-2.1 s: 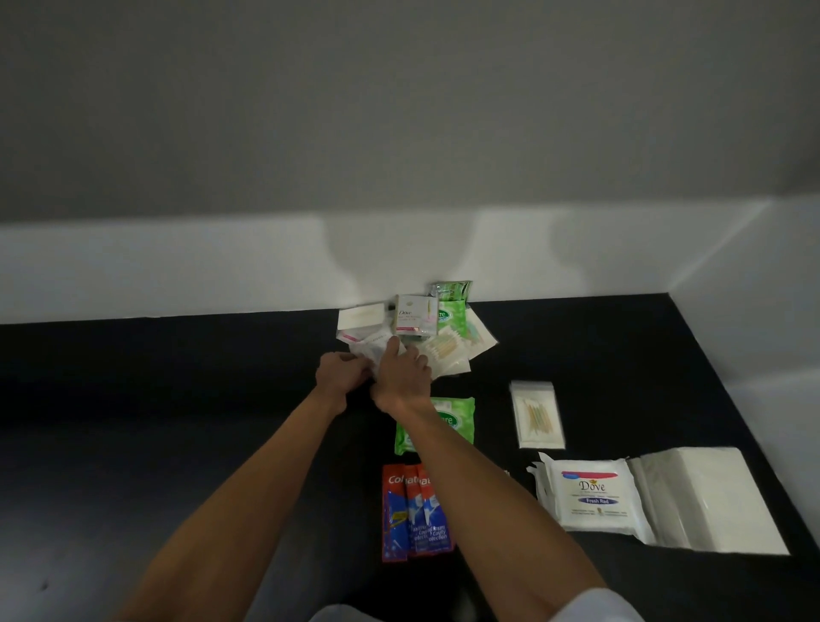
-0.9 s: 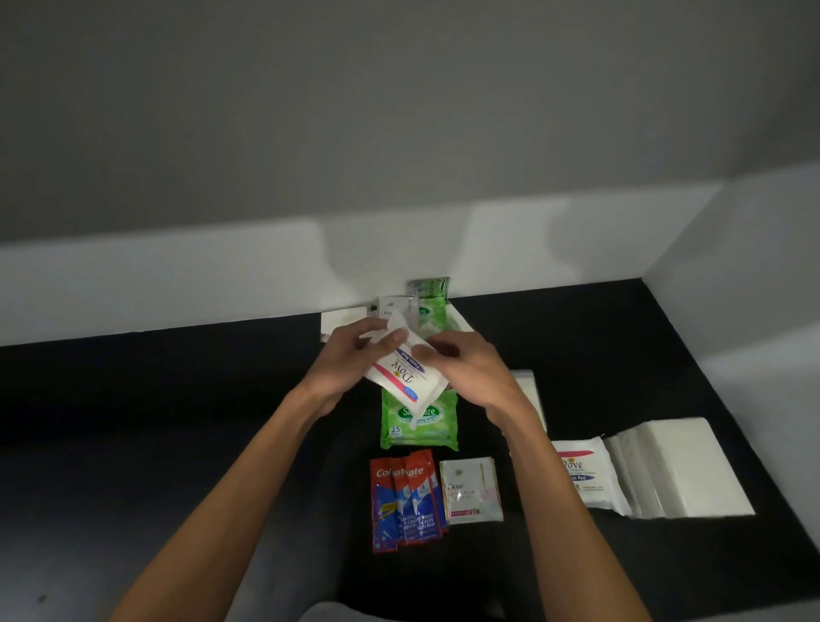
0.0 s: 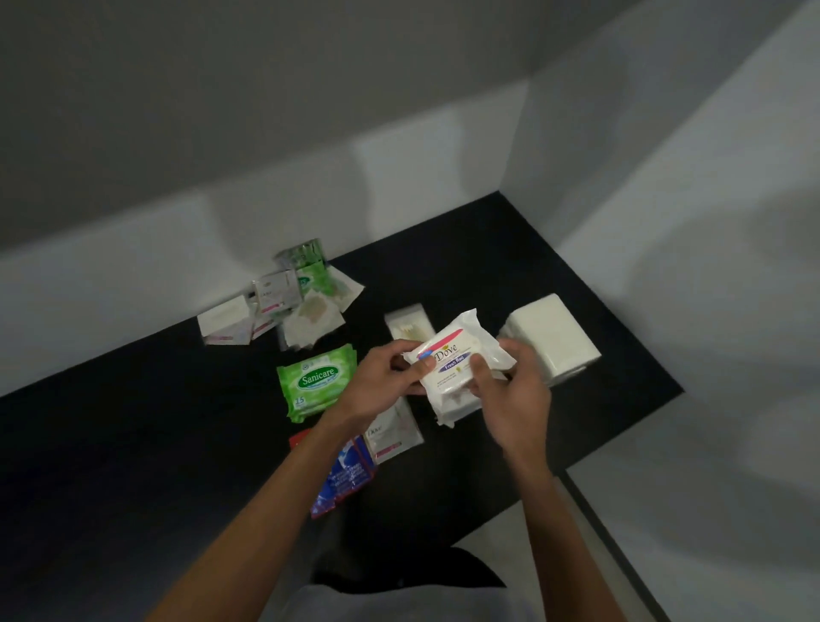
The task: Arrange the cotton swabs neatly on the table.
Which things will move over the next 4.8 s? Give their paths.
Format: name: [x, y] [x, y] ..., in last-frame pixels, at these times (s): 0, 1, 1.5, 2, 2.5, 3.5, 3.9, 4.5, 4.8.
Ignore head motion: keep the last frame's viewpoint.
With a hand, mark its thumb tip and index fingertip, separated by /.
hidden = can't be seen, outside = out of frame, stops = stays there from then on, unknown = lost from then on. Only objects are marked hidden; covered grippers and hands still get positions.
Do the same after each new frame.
white Dove sachet: [277, 291] [277, 291] [277, 291] [277, 286] [274, 278] [357, 389] [379, 420] [392, 420] [392, 420]
left hand: [433, 362]/[430, 352] [447, 368]/[432, 357] [309, 314]/[309, 312] [264, 298]/[261, 312] [272, 293]/[273, 296] [335, 406]/[331, 408] [363, 435]/[353, 431] [371, 436]/[370, 410] [369, 434]/[368, 409]
right hand: [479, 355]/[497, 341] [470, 375]/[473, 360] [380, 309]/[379, 301] [303, 314]/[293, 297] [288, 290]/[292, 295] [384, 397]/[379, 385] [394, 424]/[389, 414] [404, 451]/[413, 437] [416, 463]/[416, 443]

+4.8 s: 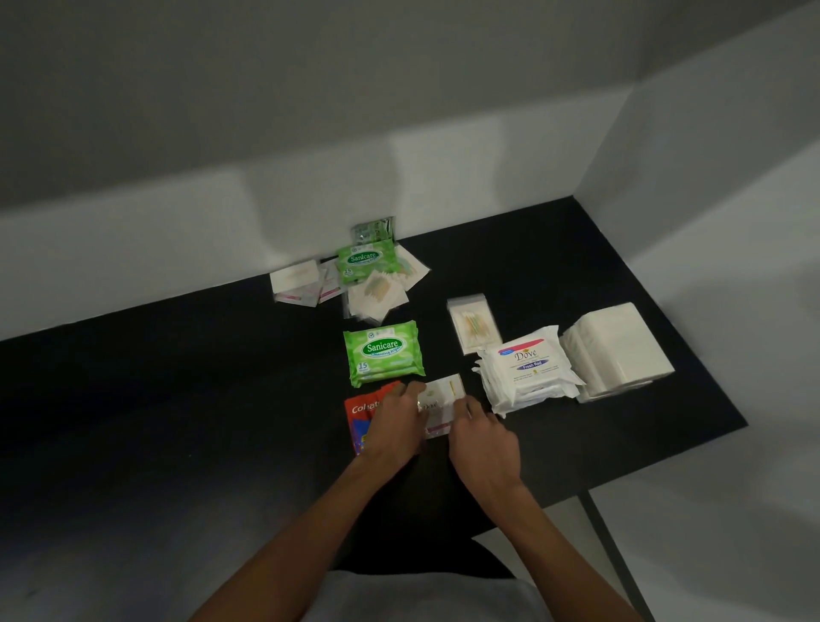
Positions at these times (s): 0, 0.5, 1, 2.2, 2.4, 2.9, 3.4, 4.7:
green Sanicare wipes pack: [368, 262] [368, 262] [367, 261] [370, 267] [379, 289] [384, 339] stops
left hand: [424, 408]/[425, 385] [360, 306]/[359, 305] [344, 278]/[336, 274] [351, 282]/[341, 281] [355, 305]/[344, 293] [356, 348]/[350, 339] [354, 351]/[344, 338] [368, 326]/[354, 306]
right hand: [465, 444]/[468, 425] [422, 321]/[426, 323] [398, 275]/[405, 268] [390, 260]/[404, 263] [399, 283]/[408, 275] [402, 327]/[410, 326] [401, 335]/[410, 322] [385, 316]/[371, 291]

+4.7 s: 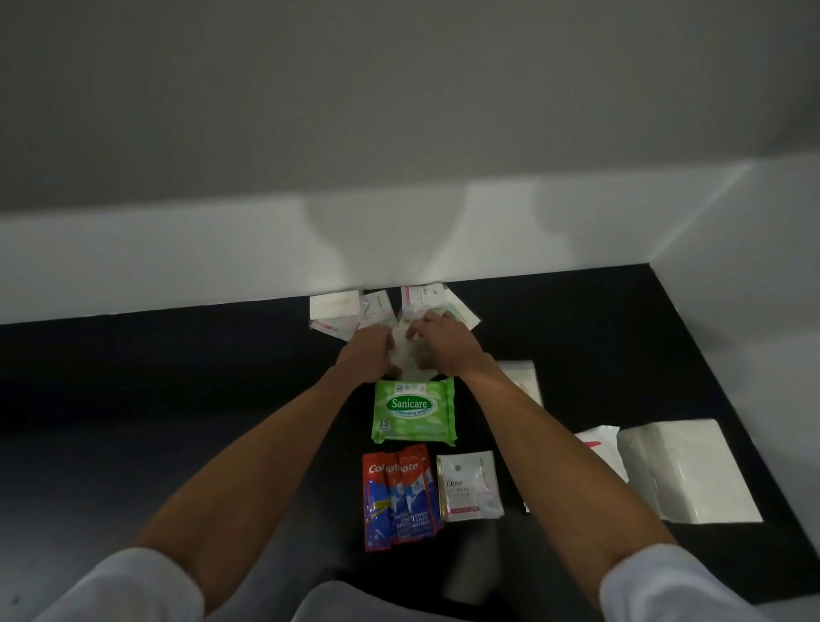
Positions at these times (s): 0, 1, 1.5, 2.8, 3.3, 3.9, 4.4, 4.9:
clear cotton swab packet: [410, 348] [512, 344] [537, 393] [550, 400] stops
white-backed cotton swab packets: hidden [413, 345] [413, 345] [426, 345] [422, 350] [439, 317] [438, 337] [459, 340]
left hand: [402, 377]/[391, 351] [484, 346]/[472, 333] [506, 389]/[484, 370] [405, 324]/[401, 320] [402, 367]/[390, 340] [413, 306]/[420, 340] [428, 328]/[433, 321] [428, 334]/[428, 324]
right hand: [422, 369]/[411, 338] [519, 338]/[527, 327] [535, 395]/[544, 377] [456, 329]/[464, 324] [437, 362]/[455, 346] [464, 325]/[467, 323] [472, 373]/[452, 351] [499, 349]/[511, 338]

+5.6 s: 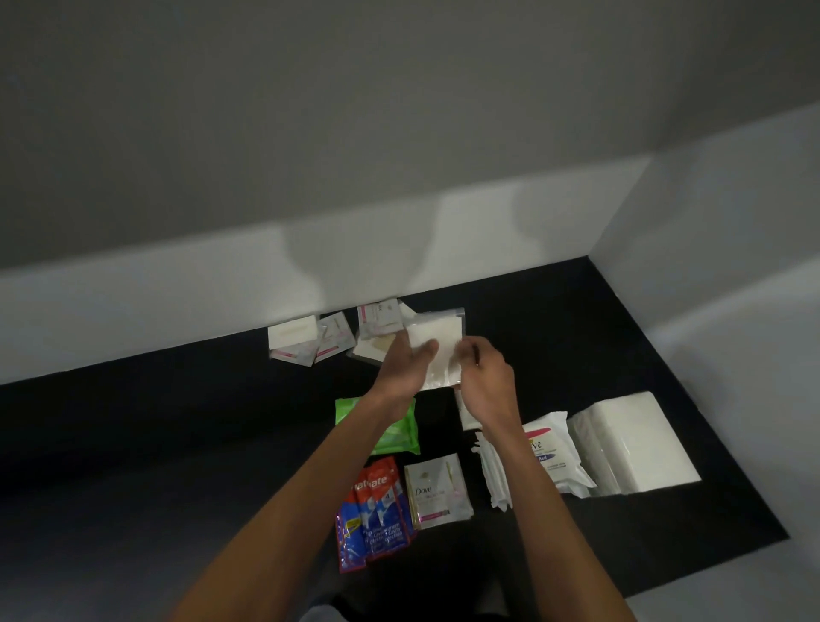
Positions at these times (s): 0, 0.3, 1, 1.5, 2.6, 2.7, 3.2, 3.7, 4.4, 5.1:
white-backed cotton swab packets: [436, 349] [478, 353] [482, 389] [482, 389] [475, 396] stops
packets of colored cotton swabs: [383, 341] [383, 341] [383, 341] [383, 341] [375, 326] [375, 328] [388, 324] [396, 317] [432, 343] [485, 353]
left hand: [435, 344]/[435, 336] [458, 352]/[464, 356] [459, 385]/[433, 363] [459, 386]/[438, 368] [355, 361]/[357, 357] [357, 360]/[360, 356] [366, 347]/[368, 339] [399, 331]/[406, 331] [417, 346]/[418, 345] [457, 353]/[464, 353]
right hand: [466, 346]/[457, 343] [496, 351]/[493, 353] [500, 388]/[505, 371] [498, 386]/[506, 372] [387, 350]/[420, 324] [387, 354]/[420, 329] [411, 335]/[423, 332] [426, 323]/[428, 322] [463, 344]/[461, 330] [493, 354]/[496, 349]

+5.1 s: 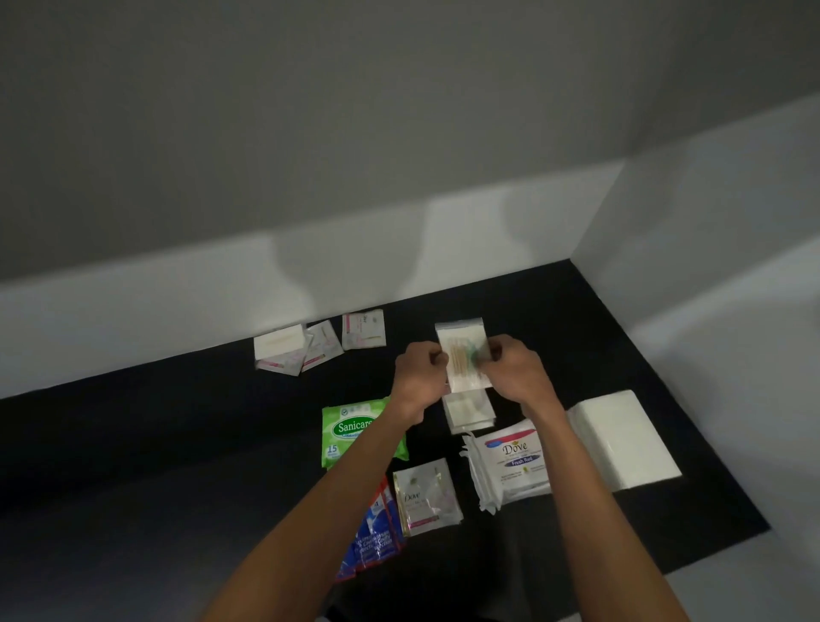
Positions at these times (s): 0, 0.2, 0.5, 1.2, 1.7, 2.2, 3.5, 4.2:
packets of colored cotton swabs: [464, 355] [468, 368] [466, 383] [466, 391] stops
white Dove sachet: [364, 330] [364, 330] [364, 330] [364, 330] [364, 330] [360, 327] [359, 380] [418, 496]
white-backed cotton swab packet: [279, 341] [279, 341] [279, 341] [279, 341] [279, 341] [290, 337] [270, 384] [270, 384]
left hand: [442, 357]/[449, 357] [447, 370]/[447, 370] [445, 382]/[432, 379] [441, 387]/[431, 378] [354, 335]/[355, 329] [283, 369]/[282, 341] [343, 364]/[342, 373] [410, 499]/[394, 496]
right hand: [477, 358]/[481, 352] [481, 373]/[488, 362] [480, 388]/[485, 381] [481, 389]/[489, 379] [424, 346]/[423, 345] [375, 348]/[373, 329] [360, 378]/[371, 354] [444, 503]/[439, 478]

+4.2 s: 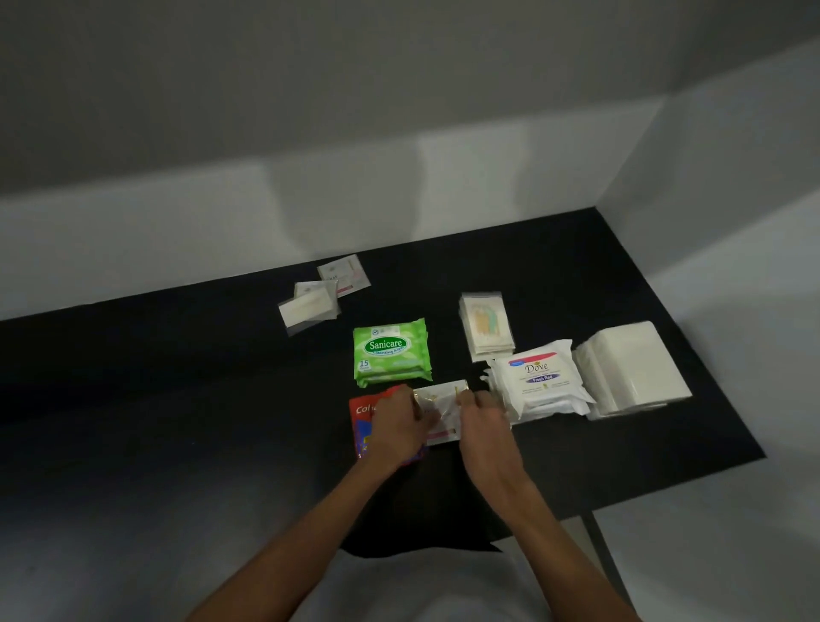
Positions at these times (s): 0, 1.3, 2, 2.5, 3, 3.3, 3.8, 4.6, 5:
white Dove sachet: [345, 274] [345, 274] [363, 293] [380, 265] [434, 328] [443, 411] [442, 412] [453, 423] [453, 423]
white-backed cotton swab packet: [305, 308] [314, 306] [321, 319] [314, 294] [353, 326] [377, 375] [381, 401] [411, 383] [476, 321]
white Dove sachet: [319, 290] [323, 290] [332, 331] [327, 312] [374, 343] [400, 389] [401, 417] [394, 386] [425, 365]
left hand: [435, 411]/[419, 409] [306, 300]/[305, 279] [319, 324]/[309, 309] [317, 298]/[309, 288] [362, 330]/[349, 309] [388, 380]/[377, 360] [389, 405]/[379, 387] [418, 383]/[397, 363] [419, 347]/[413, 343]
right hand: [466, 417]/[461, 396] [375, 281]/[373, 275] [369, 305]/[379, 274] [396, 268]/[395, 252] [455, 323]/[455, 307] [468, 404]/[461, 389] [448, 432]/[462, 410] [432, 377]/[434, 376] [498, 315]/[502, 306]

